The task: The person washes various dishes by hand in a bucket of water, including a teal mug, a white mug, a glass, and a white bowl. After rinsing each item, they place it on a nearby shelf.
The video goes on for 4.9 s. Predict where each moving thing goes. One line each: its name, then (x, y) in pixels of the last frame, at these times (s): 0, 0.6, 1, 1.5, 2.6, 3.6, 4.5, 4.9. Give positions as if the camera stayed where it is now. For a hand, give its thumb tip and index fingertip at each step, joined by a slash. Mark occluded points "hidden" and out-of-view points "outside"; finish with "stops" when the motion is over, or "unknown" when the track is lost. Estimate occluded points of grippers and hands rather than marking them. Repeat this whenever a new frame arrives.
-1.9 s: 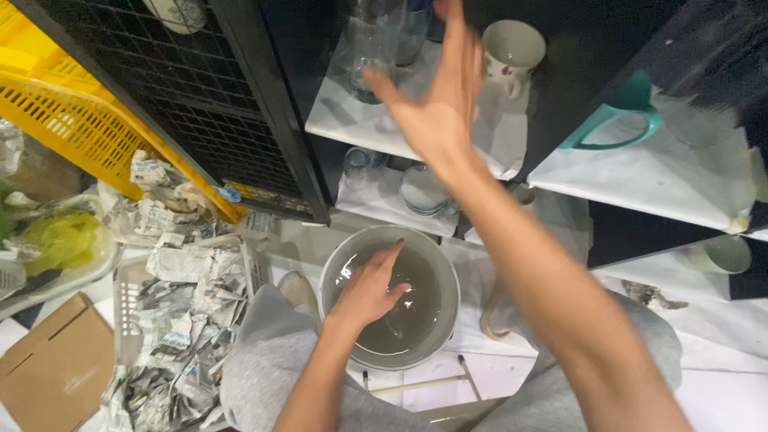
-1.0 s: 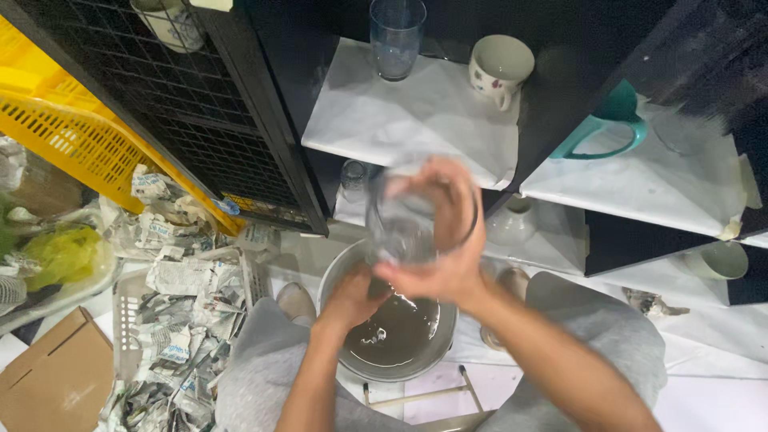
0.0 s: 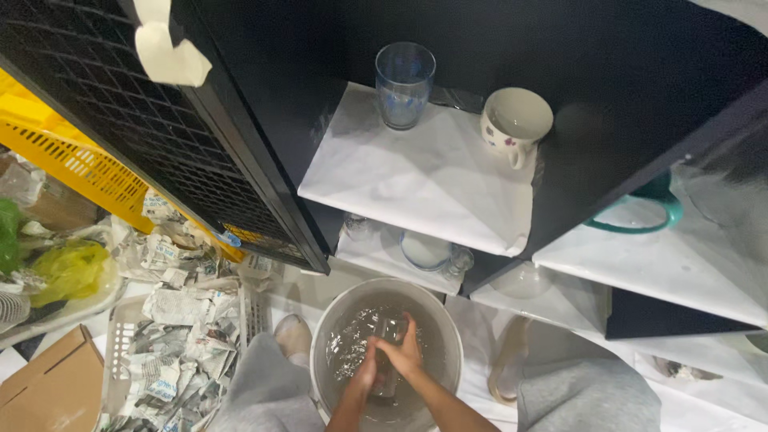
tall clear glass: (388, 352) (394, 347) (389, 361) (388, 362) (392, 370) (384, 363) (383, 354) (379, 355)
left hand: (369, 334)/(382, 354) (399, 371)/(380, 354) (396, 389)/(374, 371) (362, 346)/(361, 358) (383, 350)/(388, 369) (393, 350)/(391, 356) (384, 335)/(375, 347) (379, 341)/(387, 350)
right hand: (374, 340)/(409, 312) (383, 326)/(417, 324) (395, 325)/(418, 340) (416, 330)/(422, 350) (379, 341)/(374, 356) (399, 369)/(402, 342) (394, 380)/(397, 343) (398, 364)/(393, 341)

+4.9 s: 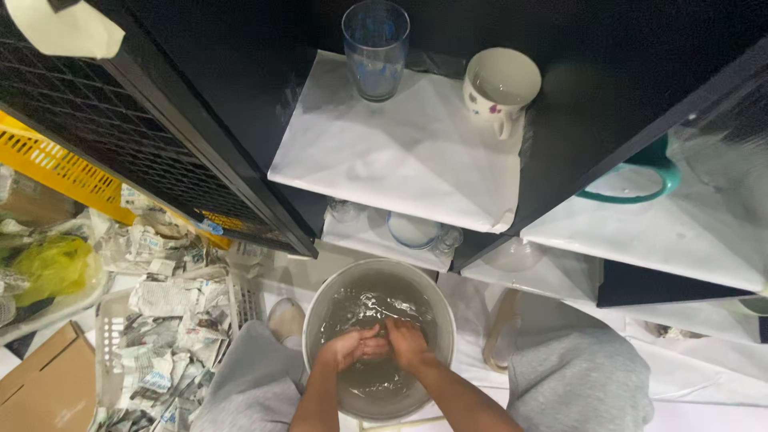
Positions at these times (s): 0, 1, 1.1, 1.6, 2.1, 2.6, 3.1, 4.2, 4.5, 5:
tall clear glass: (377, 340) (377, 348) (379, 348) (381, 354) (383, 354) (394, 363) (393, 356) (386, 350) (390, 346) (392, 345)
left hand: (375, 326)/(384, 334) (371, 317)/(346, 331) (360, 318)/(356, 335) (358, 314)/(374, 333) (366, 315)/(387, 323) (377, 315)/(388, 328) (383, 319)/(389, 335) (376, 324)/(371, 327) (390, 333)/(380, 322) (362, 320)/(376, 317)
right hand: (395, 347)/(390, 325) (366, 353)/(393, 318) (368, 352)/(394, 325) (374, 336)/(367, 356) (380, 341)/(373, 357) (378, 377)/(380, 354) (386, 374)/(383, 336) (381, 320)/(383, 340) (387, 312)/(366, 335) (397, 316)/(383, 339)

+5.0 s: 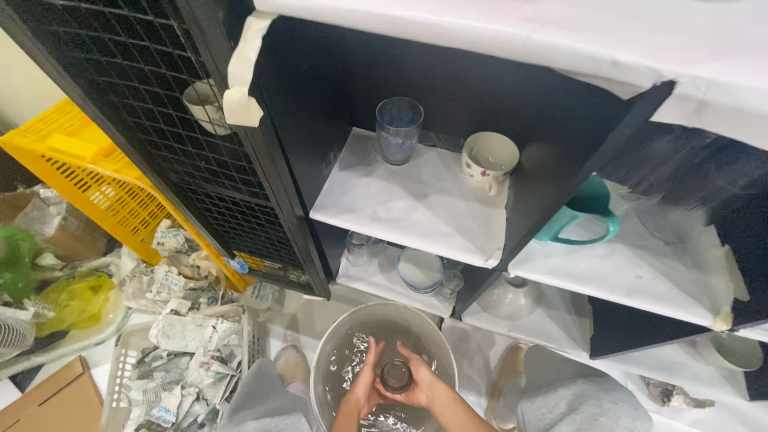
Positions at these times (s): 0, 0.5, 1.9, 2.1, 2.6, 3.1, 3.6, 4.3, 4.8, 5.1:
tall clear glass: (394, 370) (397, 368) (396, 363) (395, 359) (403, 369) (388, 367) (393, 391) (391, 372) (396, 367) (396, 362)
left hand: (369, 341)/(380, 344) (380, 339)/(382, 336) (376, 329)/(392, 340) (374, 327)/(396, 342) (360, 331)/(388, 344) (359, 343)/(381, 350) (350, 347)/(377, 353) (346, 350)/(368, 357) (356, 348)/(373, 355) (360, 346)/(371, 355)
right hand: (399, 343)/(385, 365) (400, 344)/(386, 363) (389, 399)/(403, 341) (387, 386)/(399, 337) (391, 387)/(411, 345) (380, 384)/(396, 341) (383, 411)/(404, 364) (383, 388)/(400, 343) (383, 379)/(405, 343) (383, 377)/(404, 341)

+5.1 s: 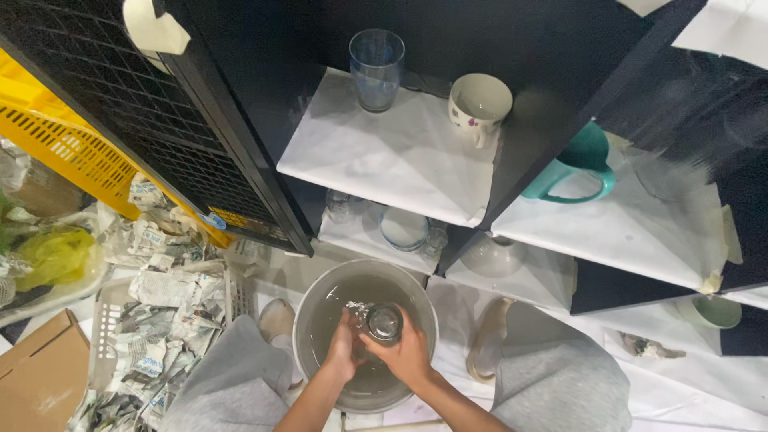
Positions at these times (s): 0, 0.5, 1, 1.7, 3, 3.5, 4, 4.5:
tall clear glass: (380, 325) (379, 339) (352, 321) (431, 84) (433, 74) stops
blue-patterned drinking glass: (377, 71) (377, 71) (377, 71) (377, 71) (384, 63) (356, 92) (372, 314) (381, 348)
left hand: (344, 310)/(358, 318) (361, 310)/(388, 332) (368, 317)/(343, 278) (479, 116)/(409, 60) (397, 102)/(378, 61) (378, 115)/(361, 107) (374, 324)/(364, 320) (382, 332)/(380, 336)
right hand: (363, 342)/(386, 305) (367, 349)/(382, 309) (398, 366)/(389, 340) (399, 367)/(386, 347) (398, 367)/(389, 345) (400, 366)/(390, 342) (398, 346)/(397, 314) (395, 369)/(385, 323)

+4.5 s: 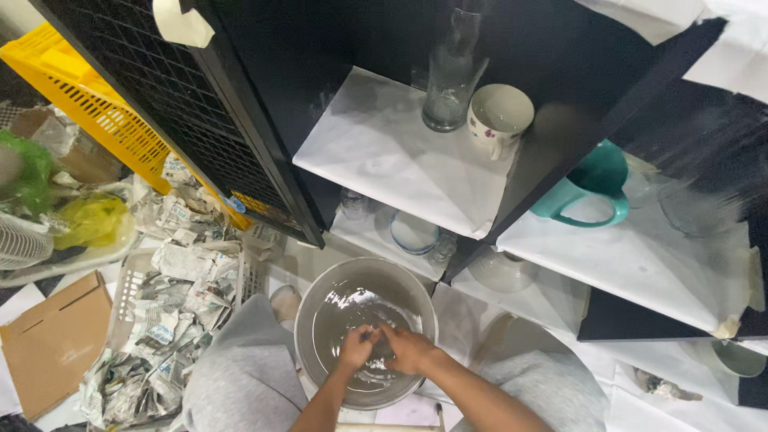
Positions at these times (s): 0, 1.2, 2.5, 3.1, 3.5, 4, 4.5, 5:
blue-patterned drinking glass: (377, 346) (374, 355) (374, 348) (384, 337) (380, 322) (376, 322) (384, 339) (381, 341)
left hand: (380, 330)/(378, 334) (377, 324)/(374, 330) (359, 328)/(368, 333) (373, 321)/(382, 335) (363, 303)/(378, 310) (358, 307)/(375, 307) (365, 325)/(374, 331) (364, 320)/(373, 328)
right hand: (387, 367)/(383, 322) (369, 346)/(382, 335) (365, 346)/(363, 343) (384, 311)/(395, 332) (392, 301)/(386, 314) (383, 299)/(372, 316) (377, 318)/(369, 329) (372, 321)/(373, 326)

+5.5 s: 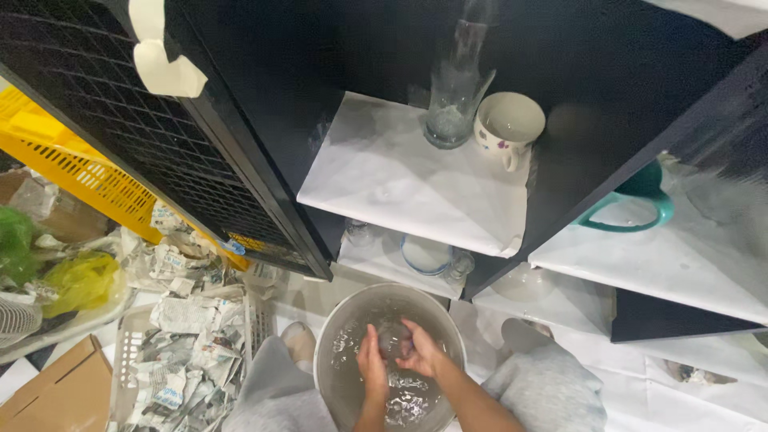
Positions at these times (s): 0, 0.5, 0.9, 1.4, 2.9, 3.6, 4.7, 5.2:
blue-patterned drinking glass: (395, 344) (399, 365) (396, 384) (383, 354) (390, 367) (381, 333) (398, 349) (392, 344)
left hand: (368, 328)/(383, 332) (365, 351)/(384, 355) (377, 358)/(396, 370) (366, 344)/(371, 341) (373, 332)/(389, 337) (397, 340)/(370, 312) (388, 379)/(362, 321) (396, 378)/(370, 321)
right hand: (404, 315)/(399, 329) (400, 344)/(390, 356) (388, 371)/(389, 371) (378, 369)/(373, 358) (393, 370)/(393, 364) (387, 365)/(398, 312) (396, 370)/(404, 323) (388, 364)/(399, 317)

